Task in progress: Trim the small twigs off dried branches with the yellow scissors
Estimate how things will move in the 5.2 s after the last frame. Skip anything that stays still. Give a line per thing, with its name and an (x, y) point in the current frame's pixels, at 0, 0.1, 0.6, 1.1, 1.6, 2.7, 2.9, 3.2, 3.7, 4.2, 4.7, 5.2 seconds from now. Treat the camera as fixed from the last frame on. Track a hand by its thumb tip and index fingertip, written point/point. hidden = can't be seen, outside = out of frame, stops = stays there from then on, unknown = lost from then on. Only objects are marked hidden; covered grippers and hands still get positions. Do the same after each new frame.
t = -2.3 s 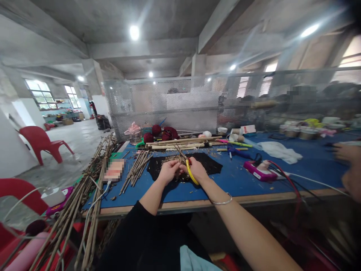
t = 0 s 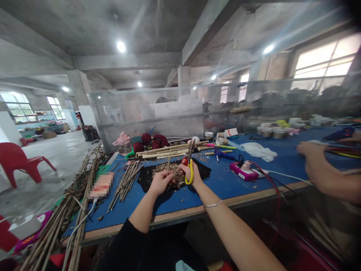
yellow-handled scissors: (190, 164) (189, 163) (179, 169) (178, 169) (177, 169) (177, 169) stops
thin dried branch: (169, 165) (165, 165) (158, 166) (158, 166) (157, 165) (158, 167) stops
left hand: (174, 174)/(175, 174) (170, 171)/(171, 170) (168, 168)/(169, 168) (168, 168)/(168, 168) (167, 169)/(166, 167) (169, 168)/(167, 167) (170, 169)/(168, 168) (170, 169)/(170, 169) (169, 169)/(168, 169) stops
right hand: (180, 162)/(183, 164) (180, 162)/(183, 164) (172, 172)/(176, 166) (172, 171)/(178, 171) (172, 170)/(178, 172) (171, 174)/(176, 166) (171, 173)/(176, 167) (170, 172)/(176, 169) stops

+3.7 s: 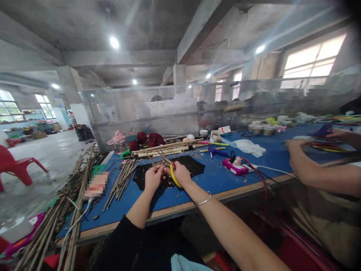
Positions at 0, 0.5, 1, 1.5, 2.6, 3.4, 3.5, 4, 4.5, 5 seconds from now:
thin dried branch: (154, 166) (153, 165) (153, 166) (153, 167) (151, 168) (149, 169) stops

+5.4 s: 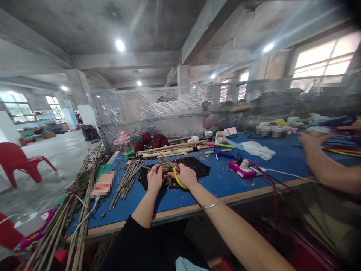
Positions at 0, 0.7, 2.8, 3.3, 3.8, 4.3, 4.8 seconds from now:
yellow-handled scissors: (174, 170) (184, 164) (180, 166) (180, 166) (175, 172) (181, 171) (177, 180)
thin dried branch: (152, 170) (160, 173) hidden (163, 180) (165, 173) (167, 175) (167, 179)
left hand: (162, 166)/(163, 165) (159, 173)/(158, 164) unknown
right hand: (169, 172)/(178, 170) (179, 162)/(184, 166) (176, 166)/(180, 166) (176, 166)/(180, 167) (169, 174)/(173, 176) (172, 172)/(176, 174) (173, 185)/(175, 184)

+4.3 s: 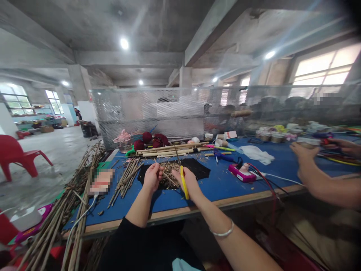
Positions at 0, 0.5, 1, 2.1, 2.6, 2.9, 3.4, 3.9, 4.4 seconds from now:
yellow-handled scissors: (182, 172) (178, 180) (189, 173) (175, 177) (173, 176) (174, 175) (177, 170) (174, 169) (174, 172)
thin dried branch: (167, 175) (168, 179) hidden (201, 172) stops
short dried twig: (156, 163) (158, 165) (158, 164) (166, 170) (164, 169) (165, 169) (165, 170) (167, 165) (166, 168)
left hand: (161, 163)/(160, 167) (163, 165)/(163, 169) (164, 166)/(163, 168) (171, 173)/(171, 170) (169, 170)/(169, 169) (168, 170)/(169, 170) (167, 170)/(169, 171) (169, 163)/(170, 161) (168, 168)/(171, 170)
right hand: (173, 172)/(177, 175) (174, 186)/(176, 185) (189, 178)/(188, 177) (170, 184)/(177, 174) (168, 181)/(177, 173) (168, 180)/(177, 174) (172, 176)/(180, 174) (169, 172)/(174, 165) (169, 177)/(176, 169)

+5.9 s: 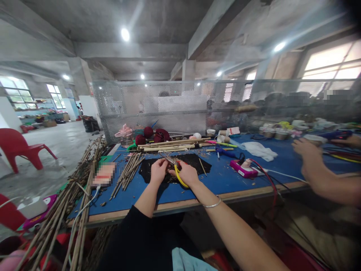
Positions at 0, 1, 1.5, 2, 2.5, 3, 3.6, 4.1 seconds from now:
yellow-handled scissors: (175, 168) (176, 168) (175, 168) (175, 168) (174, 170) (180, 161) (199, 160) (204, 162)
left hand: (168, 162)/(170, 161) (170, 163)/(172, 167) (168, 163)/(171, 166) (166, 164)/(168, 165) (165, 163)/(167, 167) (167, 164)/(166, 166) (161, 165)/(162, 161) (164, 164)/(164, 159)
right hand: (170, 171)/(178, 166) (170, 171)/(179, 166) (170, 171)/(179, 168) (169, 173)/(179, 166) (170, 173)/(179, 168) (176, 167)/(186, 164) (204, 164)/(204, 161) (207, 166)/(207, 166)

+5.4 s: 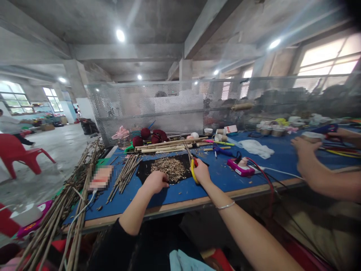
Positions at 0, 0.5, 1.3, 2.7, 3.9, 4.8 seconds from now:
yellow-handled scissors: (192, 163) (192, 164) (192, 163) (191, 165) (189, 167) (177, 167)
thin dried branch: (203, 162) (203, 162) (203, 162) (202, 162) hidden (172, 170)
left hand: (168, 184)/(169, 182) (164, 176)/(167, 174) (170, 176)/(171, 169) (172, 173)/(170, 163) (172, 161)/(172, 159) (169, 162)/(169, 161)
right hand: (192, 167)/(192, 165) (192, 167)/(192, 164) (192, 167)/(192, 165) (192, 168)/(191, 165) (186, 168)/(185, 164) (170, 171)/(175, 168)

